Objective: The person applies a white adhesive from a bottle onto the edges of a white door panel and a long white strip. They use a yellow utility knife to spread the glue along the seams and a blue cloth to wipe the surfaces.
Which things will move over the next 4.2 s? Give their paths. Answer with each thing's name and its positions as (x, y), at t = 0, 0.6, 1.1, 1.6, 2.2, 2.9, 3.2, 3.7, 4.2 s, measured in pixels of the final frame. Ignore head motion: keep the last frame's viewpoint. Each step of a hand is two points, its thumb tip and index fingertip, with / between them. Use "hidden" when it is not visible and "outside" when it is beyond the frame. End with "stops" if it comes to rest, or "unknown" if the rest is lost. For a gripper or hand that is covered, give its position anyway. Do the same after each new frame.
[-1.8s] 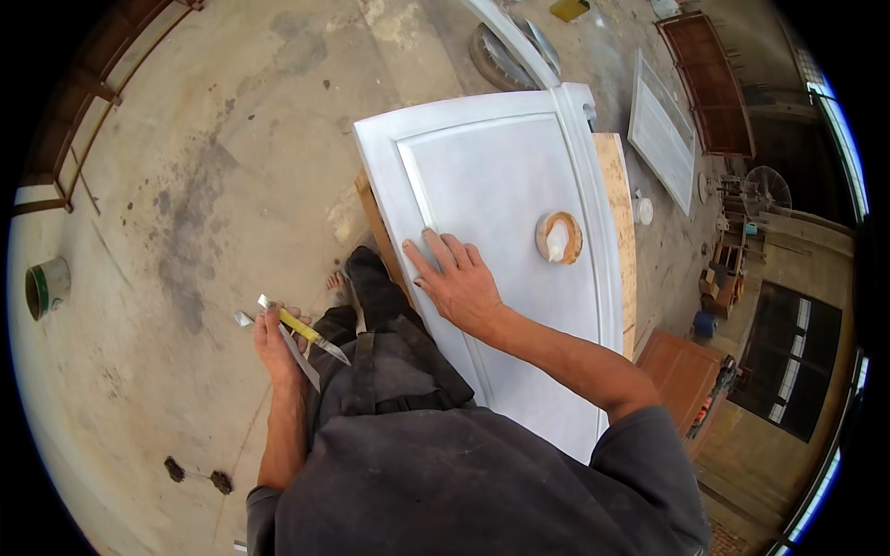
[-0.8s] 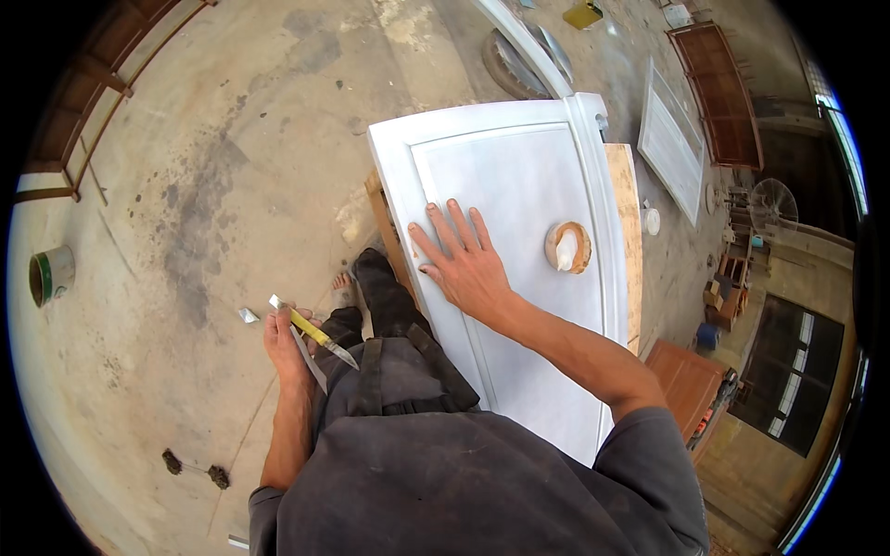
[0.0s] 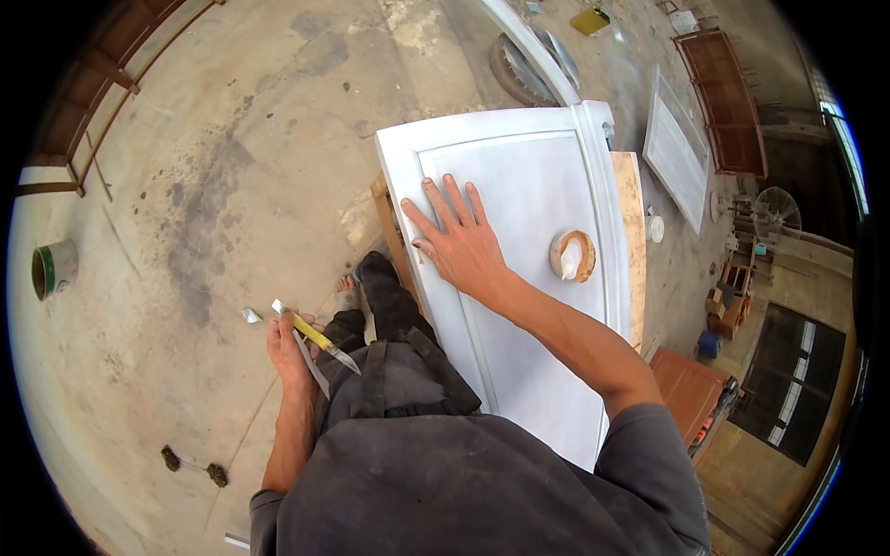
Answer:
yellow utility knife: (316, 336) (318, 339) (317, 339) (315, 341) (318, 337) (322, 335) (321, 325) (341, 305) (345, 316)
white and blue sandpaper sheet: (311, 364) (313, 366) (312, 366) (312, 368) (313, 365) (316, 365) (316, 367) (326, 344) (329, 353)
left hand: (283, 311)/(293, 310) (288, 313)/(293, 312) (287, 316)/(294, 312) (287, 315)/(293, 313) (286, 310)/(295, 311) (292, 308)/(300, 308) (295, 302)/(304, 300) (323, 272)/(331, 278) (335, 282)/(340, 288)

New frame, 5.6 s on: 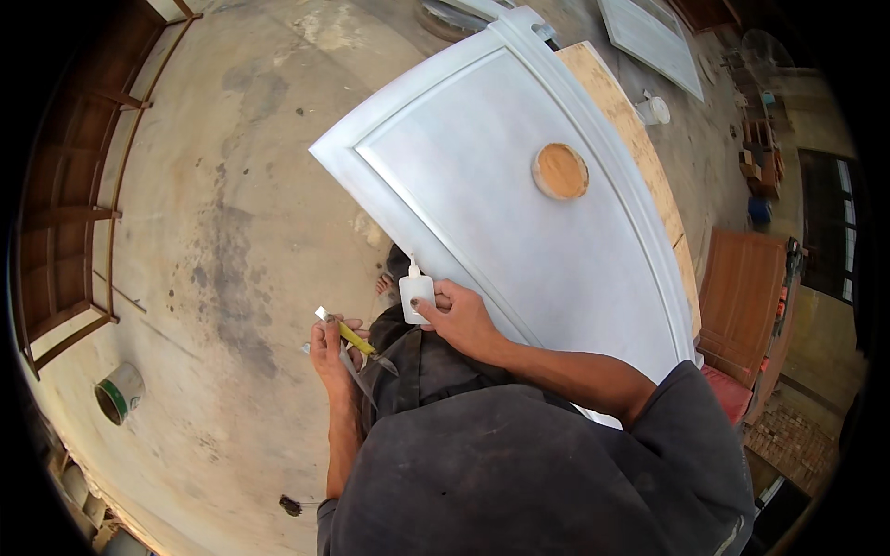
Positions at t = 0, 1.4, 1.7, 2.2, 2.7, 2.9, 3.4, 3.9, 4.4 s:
white glue bottle: (417, 296) (411, 293) (405, 292) (400, 287) (396, 281) (395, 280) (380, 264) (382, 267) (368, 253)
right hand: (417, 304)/(420, 297) (410, 296)/(413, 296) (405, 297)/(409, 297) (398, 290)/(402, 292) (392, 283)/(396, 285) (393, 283)/(395, 285) (377, 266)/(383, 272) (380, 269)/(385, 274) (365, 254)/(372, 262)

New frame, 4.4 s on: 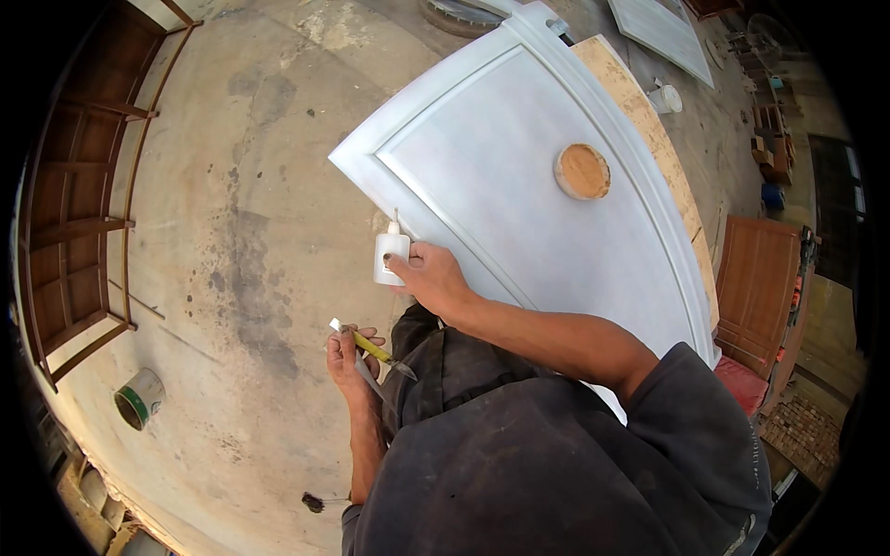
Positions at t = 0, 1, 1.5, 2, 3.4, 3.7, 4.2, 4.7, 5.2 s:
yellow utility knife: (371, 349) (368, 349) (368, 351) (371, 348) (453, 306) (475, 299) (509, 245) (508, 245) (492, 241)
white glue bottle: (392, 257) (372, 237) (363, 229) (392, 256) (593, 169) stops
white and blue sandpaper sheet: (370, 379) (367, 380) (366, 381) (368, 378) (430, 363) (427, 355) (389, 219) (493, 355) (494, 387)
left hand: (344, 329)/(353, 328) (341, 331)/(349, 331) (339, 332)/(348, 331) (345, 329)/(352, 329) (425, 297)/(435, 310) (394, 296)/(414, 302) (367, 155)/(378, 181) (497, 322)/(499, 336) (497, 394)/(495, 390)
right hand: (388, 259)/(395, 265) (368, 238)/(373, 246) (361, 232)/(367, 237) (387, 255)/(390, 262) (496, 301)/(491, 285) (460, 317)/(458, 312) (509, 245)/(499, 235) (507, 246)/(499, 236) (492, 243)/(486, 235)

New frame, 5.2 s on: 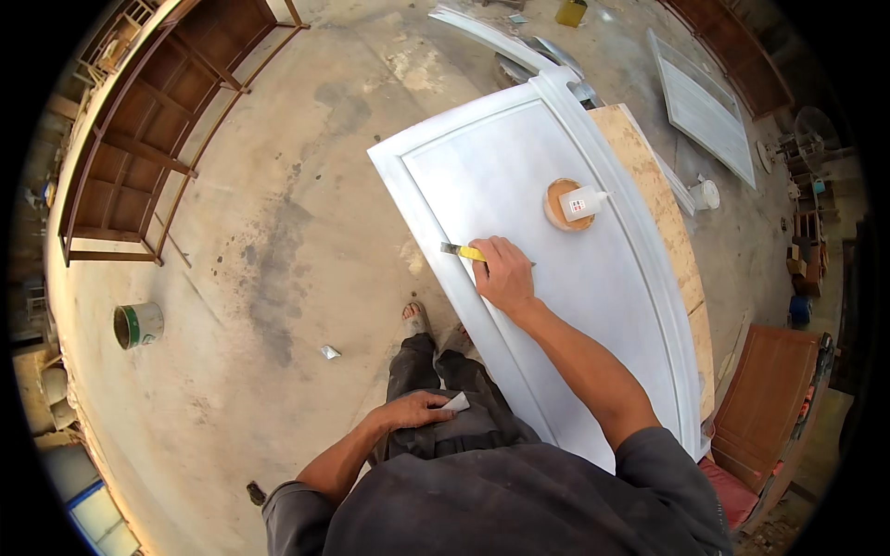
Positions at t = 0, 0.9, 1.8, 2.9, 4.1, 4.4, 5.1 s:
yellow utility knife: (481, 256) (488, 259) (489, 264) (490, 268) (472, 259) (459, 279) (455, 274)
white and blue sandpaper sheet: (453, 404) (393, 277) (433, 279) (404, 218) (355, 296) (352, 220) (375, 205)
left hand: (453, 409)/(455, 411) (376, 270)/(393, 268) (428, 254)/(423, 261) (404, 198)/(400, 209) (355, 258)/(363, 265) (365, 196)/(366, 150) (388, 190)/(388, 157)
right hand: (481, 258)/(476, 248) (486, 261)/(483, 251) (488, 267)/(484, 253) (489, 270)/(483, 254) (475, 271)/(472, 235) (458, 294)/(446, 260) (455, 294)/(439, 257)

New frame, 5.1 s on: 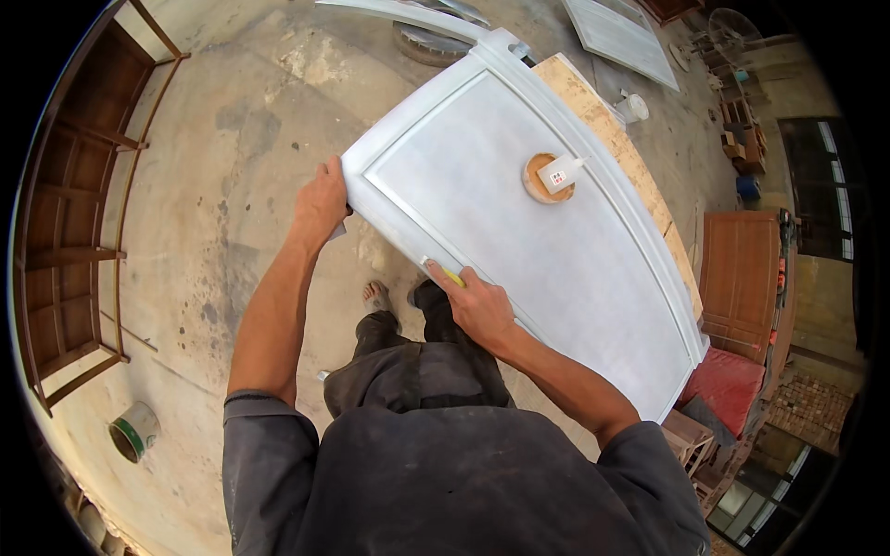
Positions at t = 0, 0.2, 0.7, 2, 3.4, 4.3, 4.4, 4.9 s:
yellow utility knife: (453, 278) (456, 282) (457, 283) (451, 276) (442, 271) (441, 265) (442, 267) (427, 249)
right hand: (459, 296)/(433, 266) (459, 296)/(434, 266) (459, 298)/(435, 269) (453, 292)/(429, 259) (439, 279)/(418, 250) (443, 282)/(419, 250) (443, 282)/(419, 249) (435, 270)/(409, 238)

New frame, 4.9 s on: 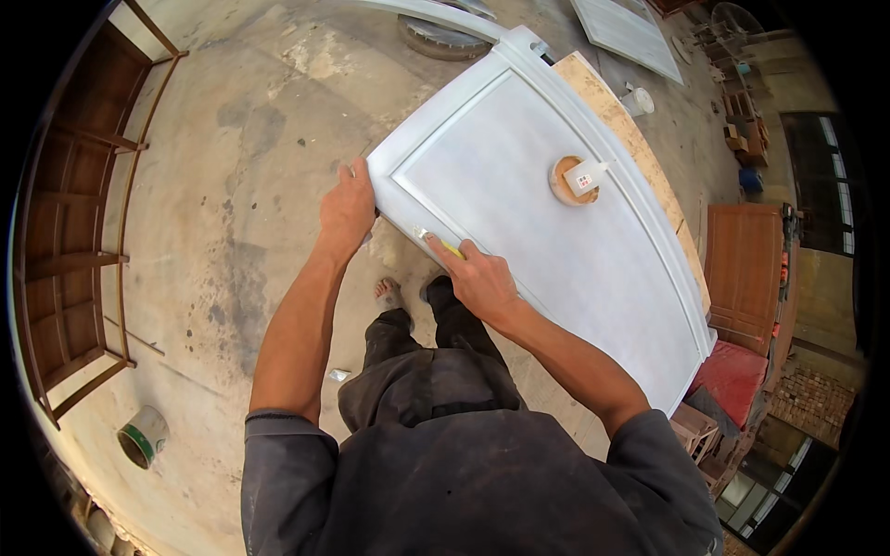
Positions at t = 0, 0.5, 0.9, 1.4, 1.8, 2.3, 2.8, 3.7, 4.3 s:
yellow utility knife: (453, 250) (462, 259) (452, 249) (457, 256) (458, 257) (438, 234) (453, 251) (429, 224) (424, 217)
left hand: (361, 196)/(357, 175) (363, 196)/(359, 176) (362, 196)/(359, 176) (361, 198)/(358, 175) (365, 201)/(359, 176) (365, 202)/(361, 176) stops
right hand: (461, 272)/(435, 239) (463, 273)/(438, 241) (459, 269)/(433, 239) (459, 273)/(434, 242) (457, 270)/(432, 239) (444, 254)/(420, 224) (450, 262)/(426, 233) (435, 245)/(410, 214) (431, 238)/(407, 209)

